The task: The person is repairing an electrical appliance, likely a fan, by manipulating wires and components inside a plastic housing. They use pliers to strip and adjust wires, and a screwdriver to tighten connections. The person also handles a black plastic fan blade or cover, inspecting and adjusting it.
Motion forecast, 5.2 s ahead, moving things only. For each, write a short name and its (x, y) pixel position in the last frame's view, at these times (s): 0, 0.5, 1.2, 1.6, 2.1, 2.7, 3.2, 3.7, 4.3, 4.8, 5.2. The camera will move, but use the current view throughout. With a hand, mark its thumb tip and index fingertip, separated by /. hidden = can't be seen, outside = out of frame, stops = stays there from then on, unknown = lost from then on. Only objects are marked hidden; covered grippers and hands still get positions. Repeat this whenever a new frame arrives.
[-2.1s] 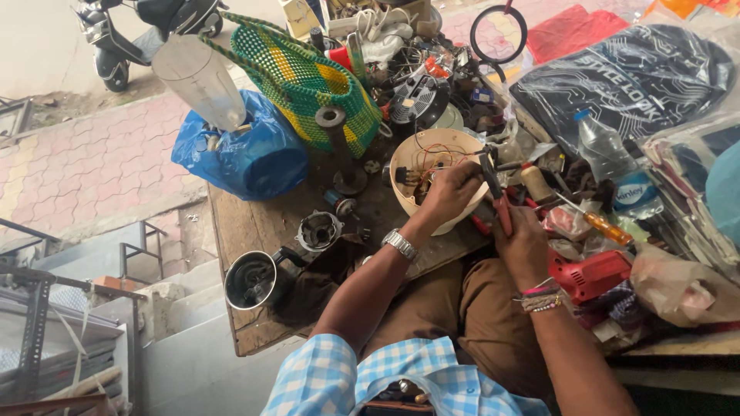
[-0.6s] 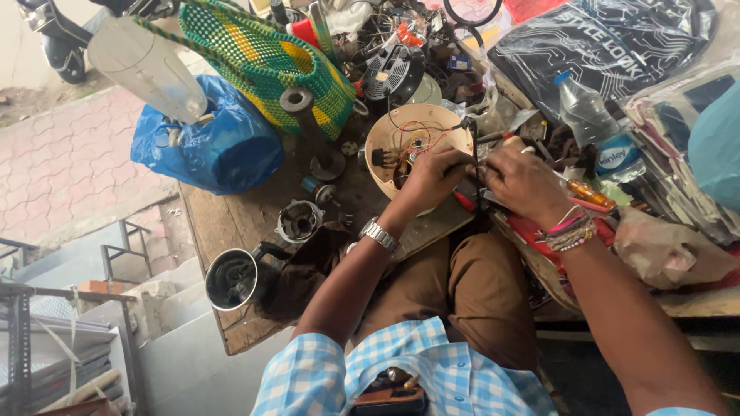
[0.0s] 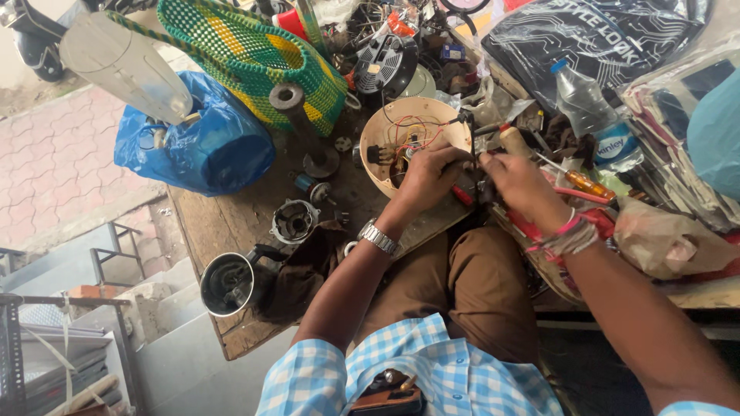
right hand: (485, 174)/(485, 161) (481, 160)/(489, 164) (496, 171)/(490, 156) (487, 168)/(488, 168) (496, 166)/(498, 165) (628, 229)/(621, 207) (656, 257)/(658, 237) (665, 243)/(676, 221) (620, 172)/(655, 122) (480, 172)/(474, 156) (480, 160)/(484, 167)

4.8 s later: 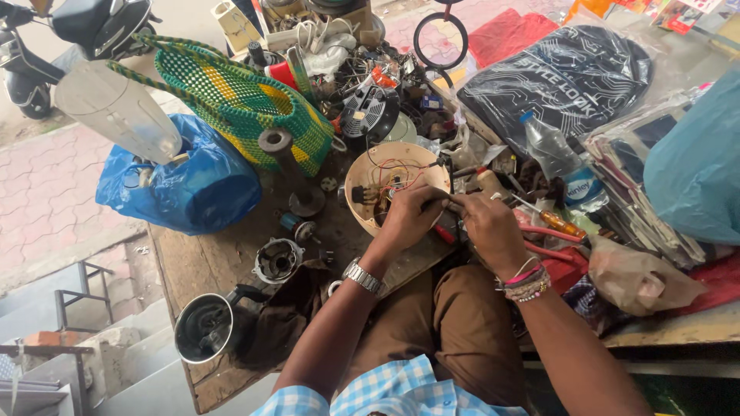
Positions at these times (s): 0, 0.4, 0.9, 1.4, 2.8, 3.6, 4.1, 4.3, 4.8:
right hand: (461, 209)/(456, 194) (461, 198)/(465, 204) (458, 194)/(466, 193) (458, 197)/(458, 186) (466, 192)/(459, 178) (469, 185)/(461, 178) stops

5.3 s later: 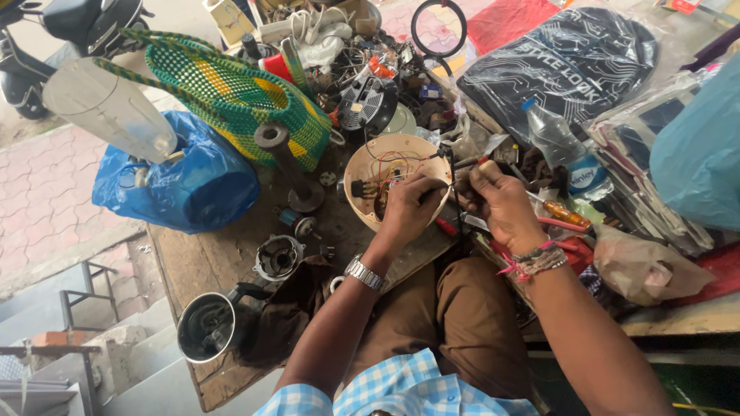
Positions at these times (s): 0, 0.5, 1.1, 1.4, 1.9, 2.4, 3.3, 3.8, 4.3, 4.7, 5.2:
thin black wire: (449, 185) (448, 184) (448, 185) (448, 186) (446, 184) (445, 186) (428, 176) (426, 164) (428, 165) (426, 165) (424, 178)
left hand: (441, 193)/(443, 184) (443, 192)/(444, 184) (443, 193)/(444, 185) (442, 193)/(445, 185) (440, 192)/(439, 183) (440, 194)/(441, 186) (436, 180)/(432, 172) (430, 168)/(424, 162) (429, 171)/(424, 167) (430, 171)/(423, 166) (428, 183)/(428, 176)
right hand: (472, 174)/(465, 174) (463, 178)/(457, 179) (454, 178)/(451, 179) (452, 176)/(451, 177) (451, 176)/(447, 176) (453, 180)/(451, 177) outside outside outside outside (558, 258)/(556, 250)

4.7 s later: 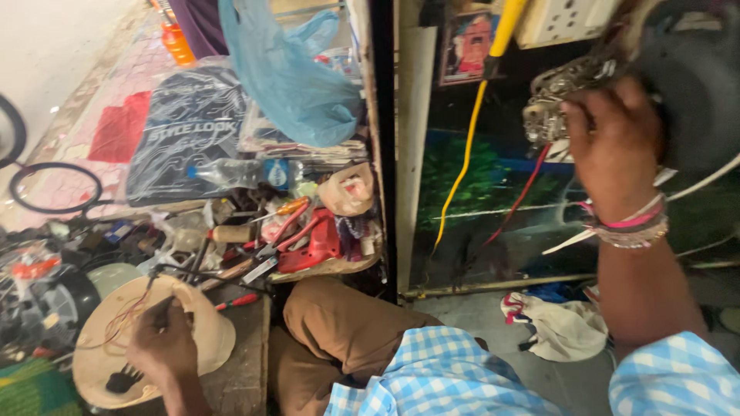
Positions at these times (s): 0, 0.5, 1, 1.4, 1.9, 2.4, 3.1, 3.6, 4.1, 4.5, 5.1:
red-handled pliers: (281, 239) (281, 239) (281, 239) (281, 239) (281, 239) (281, 239) (281, 239) (281, 239) (281, 239) (281, 239) (298, 245)
thin black wire: (170, 302) (176, 312) (185, 305) (186, 304) (187, 304) (190, 304) (175, 308) (169, 313) (170, 309) (178, 306) (166, 309)
left hand: (176, 302)/(170, 303) (183, 311)/(180, 306) (183, 315)/(178, 310) (185, 313)/(180, 309) (186, 312)/(181, 307) (184, 311)/(181, 308) (177, 314)/(173, 310) (171, 316)/(171, 314) (170, 317)/(167, 312) (178, 315)/(174, 312) (170, 315)/(170, 310)
right hand: (576, 109)/(578, 107) (291, 256)/(284, 253) (198, 285)/(194, 282) (198, 286)/(193, 284) (198, 288)/(194, 286) (199, 292)/(196, 289) (269, 330)/(262, 328) (324, 398)/(334, 398) (180, 298)/(180, 295) (184, 297)/(191, 293) (324, 233)/(303, 220)

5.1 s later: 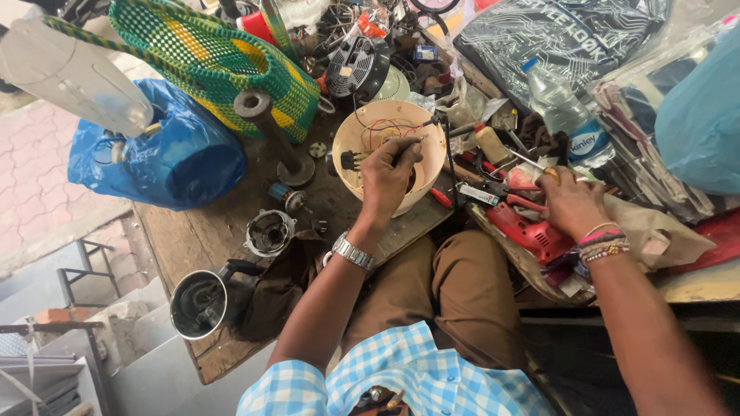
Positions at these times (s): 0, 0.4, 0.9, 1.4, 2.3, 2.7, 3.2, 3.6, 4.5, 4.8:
red-handled pliers: (519, 196) (518, 195) (550, 130) (458, 182) (451, 174) (450, 170) (514, 205) (524, 194) stops
left hand: (417, 147)/(418, 143) (416, 147)/(418, 145) (414, 147)/(416, 142) (410, 146)/(414, 143) (413, 147)/(417, 145) (413, 146)/(417, 144) (414, 147)/(417, 142) (418, 150)/(420, 145) (426, 159)/(428, 154) (423, 159)/(421, 148)
right hand: (545, 212)/(546, 182) (538, 202)/(537, 183) (549, 176)/(547, 165) (468, 228)/(458, 204) (470, 213)/(455, 180) (455, 200)/(453, 170) (519, 238)/(518, 208) (553, 210)/(549, 199) (435, 144)/(439, 140) (459, 156)/(460, 145)

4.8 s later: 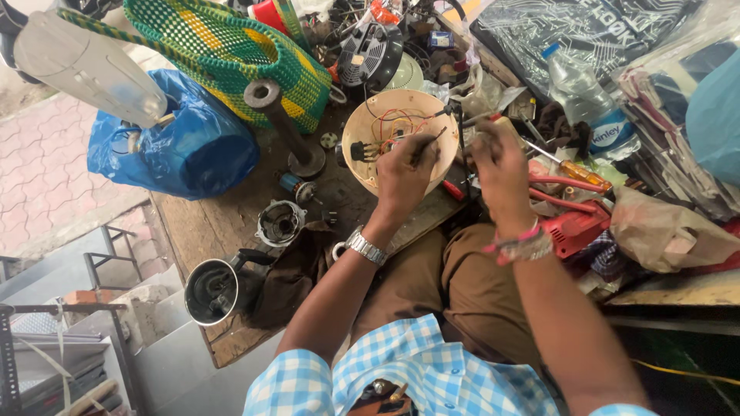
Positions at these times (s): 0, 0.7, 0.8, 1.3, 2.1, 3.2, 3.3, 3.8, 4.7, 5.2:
thin black wire: (437, 135) (442, 156) (442, 156) (442, 156) (464, 157) (460, 162) (460, 162) (452, 158) (441, 151) (421, 175)
left hand: (433, 148)/(432, 137) (389, 200)/(377, 178) (404, 206)/(393, 189) (419, 185)/(410, 172) (454, 165)/(457, 152) (453, 170)/(453, 159) (452, 171)/(454, 159) (341, 137)/(338, 111) (331, 192)/(327, 195) (269, 179)/(255, 168)
right hand: (472, 146)/(474, 133) (440, 276)/(443, 263) (440, 276)/(441, 264) (438, 277)/(437, 269) (492, 166)/(487, 156) (472, 156)/(470, 160) (469, 156)/(469, 161) (484, 198)/(483, 189) (459, 144)/(470, 123) (422, 171)/(422, 165)

